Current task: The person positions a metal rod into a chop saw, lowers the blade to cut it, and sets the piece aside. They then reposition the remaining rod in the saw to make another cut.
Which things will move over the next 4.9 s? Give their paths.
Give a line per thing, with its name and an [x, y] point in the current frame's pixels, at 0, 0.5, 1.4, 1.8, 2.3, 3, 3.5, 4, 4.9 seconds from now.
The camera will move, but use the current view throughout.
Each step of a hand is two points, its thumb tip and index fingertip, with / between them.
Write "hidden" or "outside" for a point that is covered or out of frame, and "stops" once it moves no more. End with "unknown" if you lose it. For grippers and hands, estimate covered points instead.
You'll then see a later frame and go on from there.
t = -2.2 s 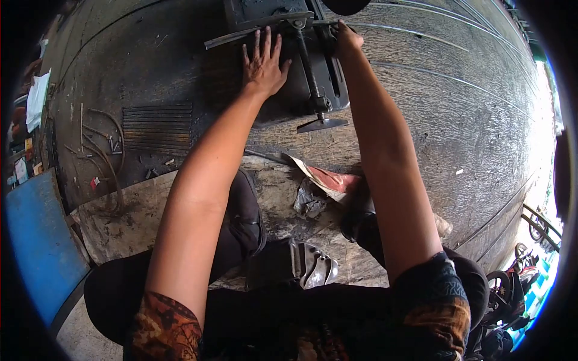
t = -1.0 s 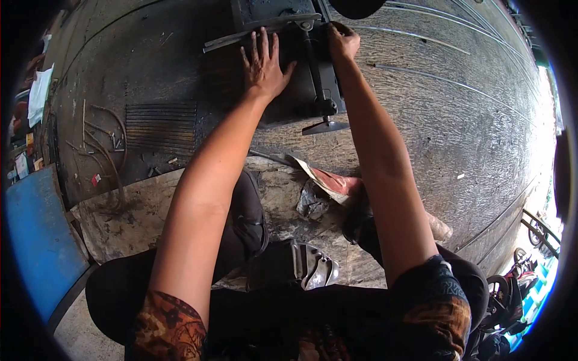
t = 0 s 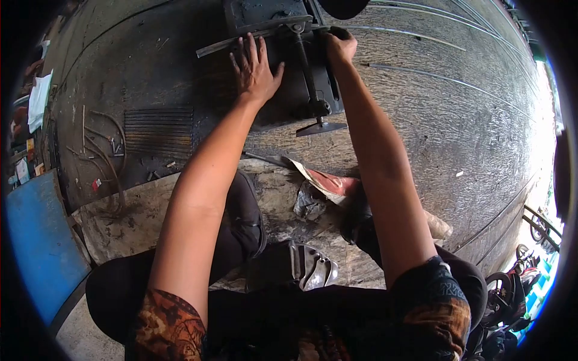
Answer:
long metal rod: [363, 27] [366, 27] [362, 27] [350, 26] [348, 26] [358, 27] [363, 27] stops
left hand: [282, 63]/[260, 37] [283, 64]/[266, 38] [280, 62]/[259, 38] [251, 44]/[237, 29] [235, 42]/[235, 38] [259, 56]/[236, 35] [262, 61]/[235, 41] stops
right hand: [324, 31]/[329, 29] [335, 23]/[332, 29] [329, 28]/[334, 32] [318, 27]/[323, 25] [314, 28]/[319, 26] [321, 35]/[323, 30] [314, 35]/[320, 27] [315, 37]/[319, 27] [334, 26]/[331, 31]

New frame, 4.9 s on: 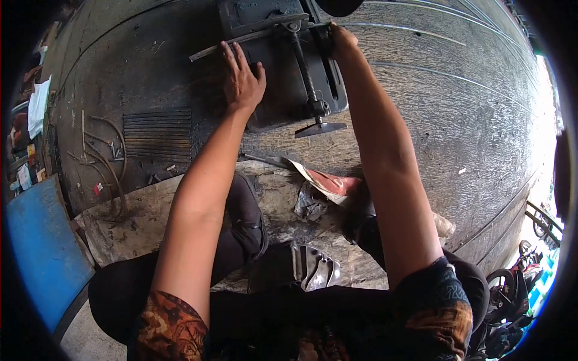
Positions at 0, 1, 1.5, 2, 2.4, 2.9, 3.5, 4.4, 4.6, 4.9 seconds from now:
long metal rod: [360, 24] [360, 25] [357, 24] [370, 40] stops
short metal rod: [250, 36] [249, 37] [249, 37] [254, 36] [255, 56] stops
red chop saw head with cutting disc: [339, 5] [339, 5] [339, 5] [339, 5] [339, 5] outside outside outside outside outside
left hand: [259, 63]/[234, 43] [260, 63]/[229, 44] [260, 63]/[230, 45] [262, 66]/[238, 42] [249, 12]/outside unknown
right hand: [331, 23]/[328, 28] [329, 26]/[335, 29] [311, 30]/[313, 25] [330, 42]/[331, 35] [396, 1]/outside unknown

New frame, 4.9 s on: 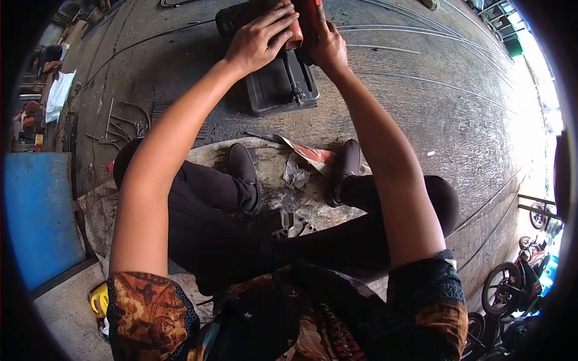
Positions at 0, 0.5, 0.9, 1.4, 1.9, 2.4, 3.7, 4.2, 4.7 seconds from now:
red chop saw head with cutting disc: [292, 22] [293, 25] [293, 29] [293, 28] [292, 22] [286, 7] outside outside outside
right hand: [307, 34]/[324, 3] [308, 37]/[325, 9] [310, 42]/[327, 16] [310, 40]/[327, 13] [309, 36]/[325, 7] outside outside outside outside

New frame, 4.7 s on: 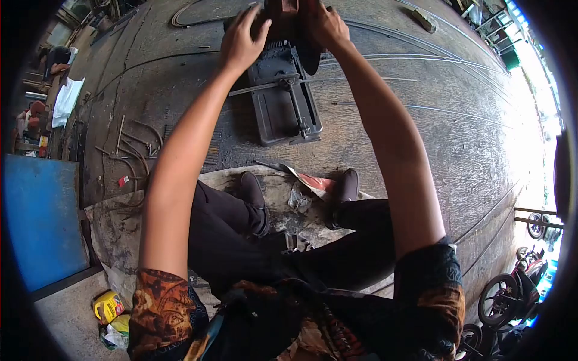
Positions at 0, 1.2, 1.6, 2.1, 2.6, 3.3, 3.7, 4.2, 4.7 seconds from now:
short metal rod: [266, 86] [252, 89] [252, 90] [252, 87] [245, 89] [237, 128] [255, 146] [269, 147] [277, 149]
left hand: [269, 23]/[261, 4] [242, 91]/[243, 91] [241, 88]/[243, 88] [242, 77]/[241, 78] [233, 71]/[232, 71] [242, 134]/[240, 132] [251, 146]/[250, 147] [259, 155]/[260, 148] [268, 157]/[269, 138]
right hand: [306, 15]/outside [257, 90]/[258, 91] [256, 88]/[256, 89] [256, 81]/[255, 79] [243, 75]/[242, 72] [250, 134]/[246, 128] [263, 150]/[260, 146] [278, 152]/[275, 151] [298, 145]/[306, 135]

